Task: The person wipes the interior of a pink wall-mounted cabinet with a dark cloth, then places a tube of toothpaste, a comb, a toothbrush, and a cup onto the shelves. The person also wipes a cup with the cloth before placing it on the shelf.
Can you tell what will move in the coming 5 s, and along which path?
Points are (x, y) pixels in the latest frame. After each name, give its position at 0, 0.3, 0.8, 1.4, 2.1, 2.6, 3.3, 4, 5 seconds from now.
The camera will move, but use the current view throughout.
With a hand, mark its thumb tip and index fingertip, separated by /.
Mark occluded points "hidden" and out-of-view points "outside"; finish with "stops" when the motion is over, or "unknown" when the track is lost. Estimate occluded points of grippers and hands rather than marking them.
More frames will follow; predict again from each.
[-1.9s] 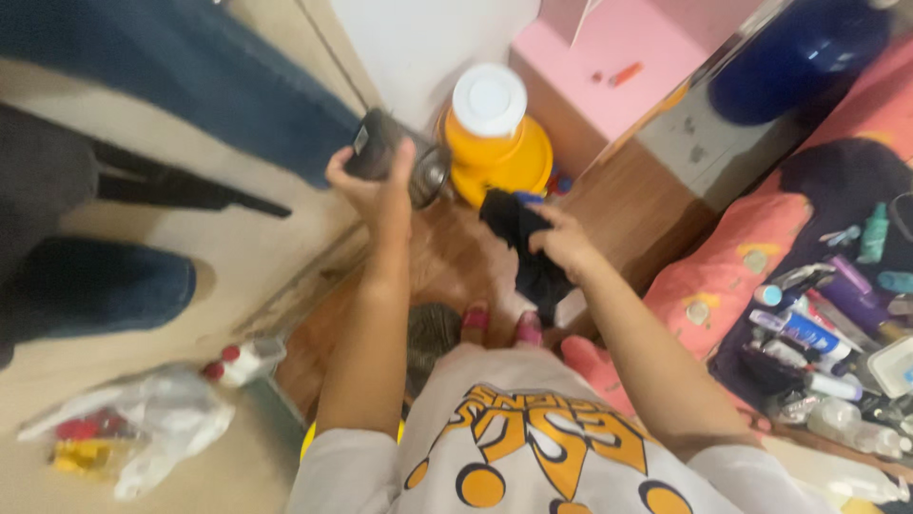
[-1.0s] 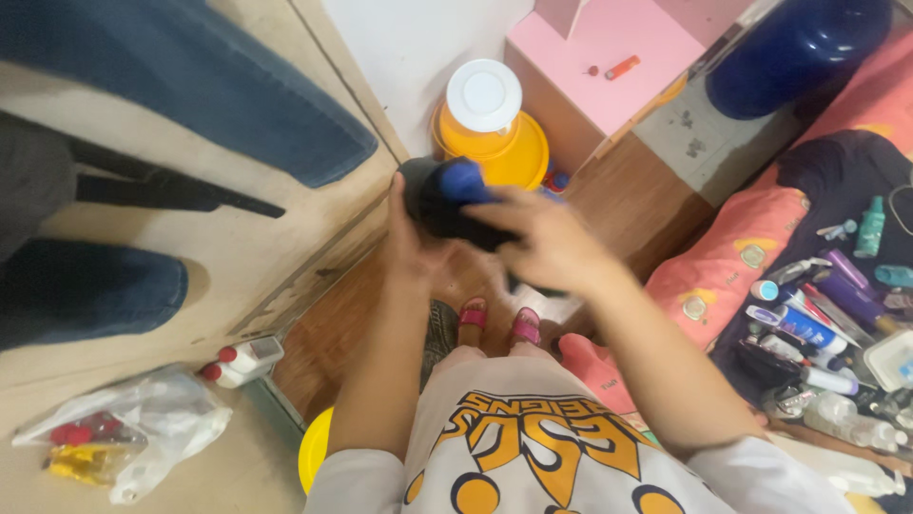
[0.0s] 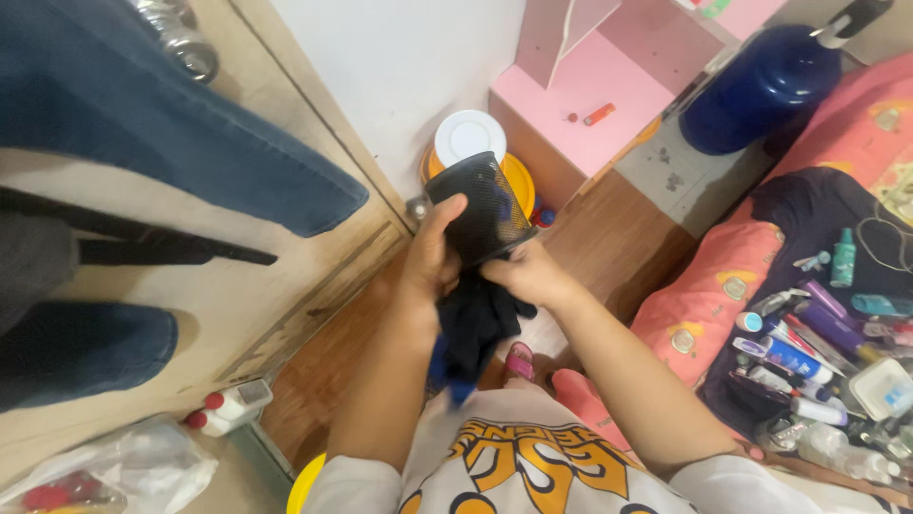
black mesh cup: (479, 208) (485, 211) (484, 203) (492, 203) (508, 199) (509, 191) (488, 195) (499, 201) (466, 202)
black and blue cloth: (475, 321) (554, 232) (497, 253) (503, 261) (487, 314) (498, 305) (486, 310) (482, 324) (545, 288)
left hand: (459, 198)/(473, 179) (490, 187)/(452, 169) (491, 182)/(454, 169) (508, 186)/(459, 162) (470, 183)/(497, 162) (468, 183)/(480, 150) (462, 190)/(472, 145) (485, 201)/(474, 148) (486, 210)/(429, 187)
right hand: (485, 267)/(472, 243) (488, 266)/(474, 243) (498, 260)/(490, 236) (502, 255)/(497, 237) (511, 274)/(499, 246) (523, 263)/(504, 229) (506, 267)/(489, 241) (504, 266)/(493, 230) (566, 289)/(560, 254)

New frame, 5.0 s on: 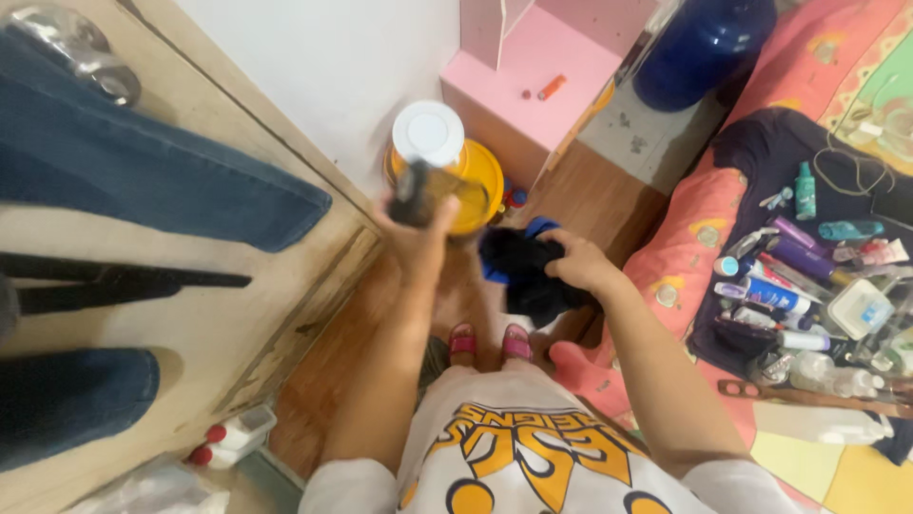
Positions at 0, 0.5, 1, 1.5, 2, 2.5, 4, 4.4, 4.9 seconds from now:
black mesh cup: (435, 200) (415, 233) (443, 225) (456, 213) (434, 194) (410, 170) (595, 130) (586, 76) (588, 63)
black and blue cloth: (528, 271) (567, 287) (563, 228) (473, 284) (468, 284) (476, 211) (612, 173) (584, 134) (580, 125)
left hand: (455, 205)/(397, 192) (380, 223)/(413, 210) (403, 211)/(438, 195) (458, 204)/(417, 179) (432, 186)/(398, 158) (415, 159)/(380, 173) (565, 121)/(580, 141) (530, 125)/(531, 123) (516, 140)/(521, 134)
right hand: (548, 269)/(537, 236) (571, 281)/(552, 246) (619, 281)/(579, 224) (480, 273)/(466, 248) (464, 261)/(453, 234) (491, 246)/(483, 215) (610, 158)/(602, 140) (587, 126)/(588, 113) (586, 128)/(591, 96)

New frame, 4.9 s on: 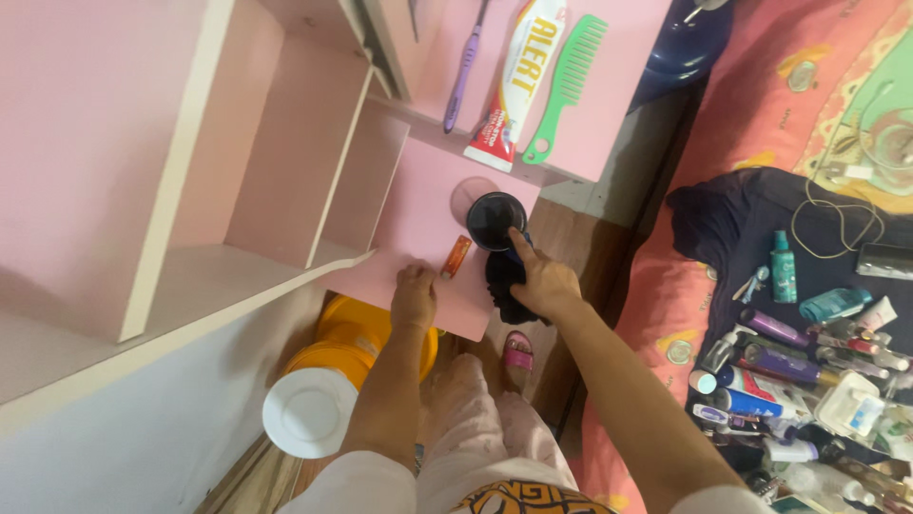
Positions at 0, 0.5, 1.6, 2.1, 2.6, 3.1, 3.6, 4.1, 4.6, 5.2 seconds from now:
black mesh cup: (496, 221) (527, 218) stops
black and blue cloth: (508, 287) (530, 310) (526, 317) (525, 315) (526, 313) (519, 309) (525, 311) (522, 318) (516, 311) (502, 302)
white and red Alert toothpaste tube: (519, 83) (519, 83) (519, 83) (519, 83) (519, 83) (553, 48) (504, 123) (485, 212) (482, 217) (454, 222)
orange lighter: (455, 257) hidden (441, 249) (473, 234) (509, 217) (509, 217) hidden hidden hidden hidden
left hand: (429, 285)/(434, 274) (497, 224)/(497, 212) (435, 266)/(427, 262) (492, 208)/(503, 203) (489, 207)/(497, 201) (547, 99)/(540, 39) (516, 177)/(497, 127) (507, 214)/(494, 189) (504, 226)/(495, 203) (476, 228)/(455, 200)
right hand: (517, 292)/(516, 229) (541, 318)/(551, 265) (540, 324)/(546, 281) (538, 324)/(547, 283) (539, 322)/(546, 281) (533, 319)/(540, 276) (538, 320)/(542, 277) (536, 323)/(540, 282) (532, 321)/(531, 279) (516, 314)/(518, 257)

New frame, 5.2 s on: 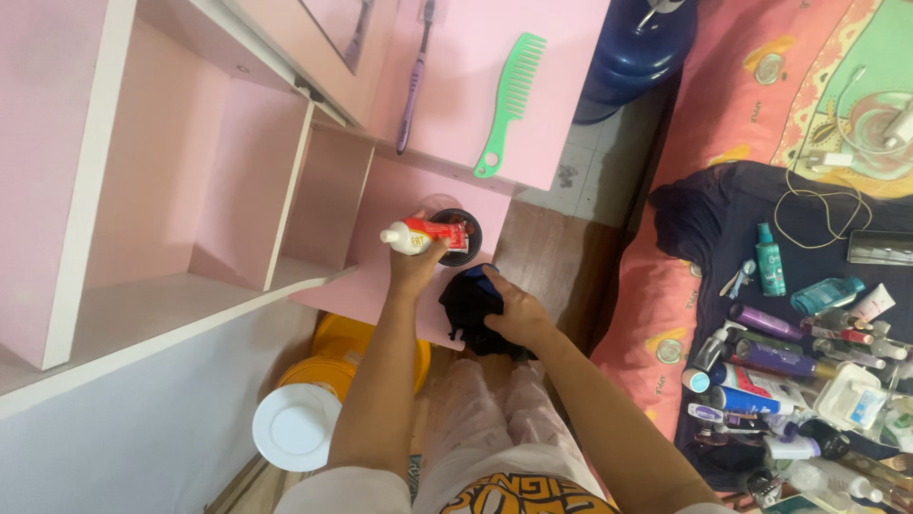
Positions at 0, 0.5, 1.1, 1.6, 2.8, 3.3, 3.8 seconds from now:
black and blue cloth: (475, 310) (475, 309) (473, 311) (471, 298) (504, 338) (491, 328) (495, 329)
white and red Alert toothpaste tube: (424, 236) (435, 240) (414, 237) (425, 242) (514, 279) (500, 272) (504, 274)
left hand: (445, 240)/(424, 214) (450, 232)/(442, 217) (418, 230)/(412, 221) (440, 242)/(432, 232) (446, 243)/(449, 245) (450, 238)/(453, 241) (455, 242)/(457, 245)
right hand: (490, 321)/(487, 265) (492, 323)/(488, 268) (491, 323)/(486, 272) (488, 319)/(482, 274) (492, 306)/(487, 281) (476, 296)/(474, 273) (482, 298)/(481, 280)

